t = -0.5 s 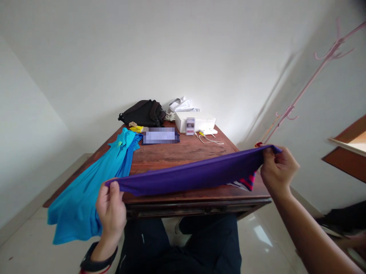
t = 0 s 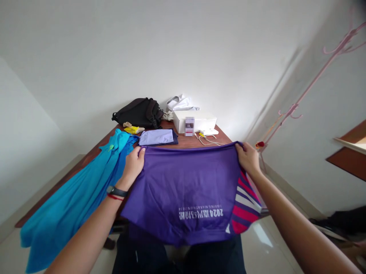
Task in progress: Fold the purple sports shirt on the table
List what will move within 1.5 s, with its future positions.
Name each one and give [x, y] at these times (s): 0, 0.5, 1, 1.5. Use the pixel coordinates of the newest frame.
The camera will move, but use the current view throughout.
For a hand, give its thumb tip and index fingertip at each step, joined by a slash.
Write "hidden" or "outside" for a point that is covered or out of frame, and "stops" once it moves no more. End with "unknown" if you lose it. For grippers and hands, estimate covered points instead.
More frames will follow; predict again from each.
purple sports shirt: [190, 192] [184, 182] [182, 183] [179, 182]
left hand: [143, 150]/[143, 155] [149, 151]/[147, 151] [167, 165]/[169, 156] [169, 168]/[168, 157]
right hand: [237, 145]/[235, 148] [214, 148]/[214, 148] [203, 153]/[206, 148] [204, 155]/[207, 150]

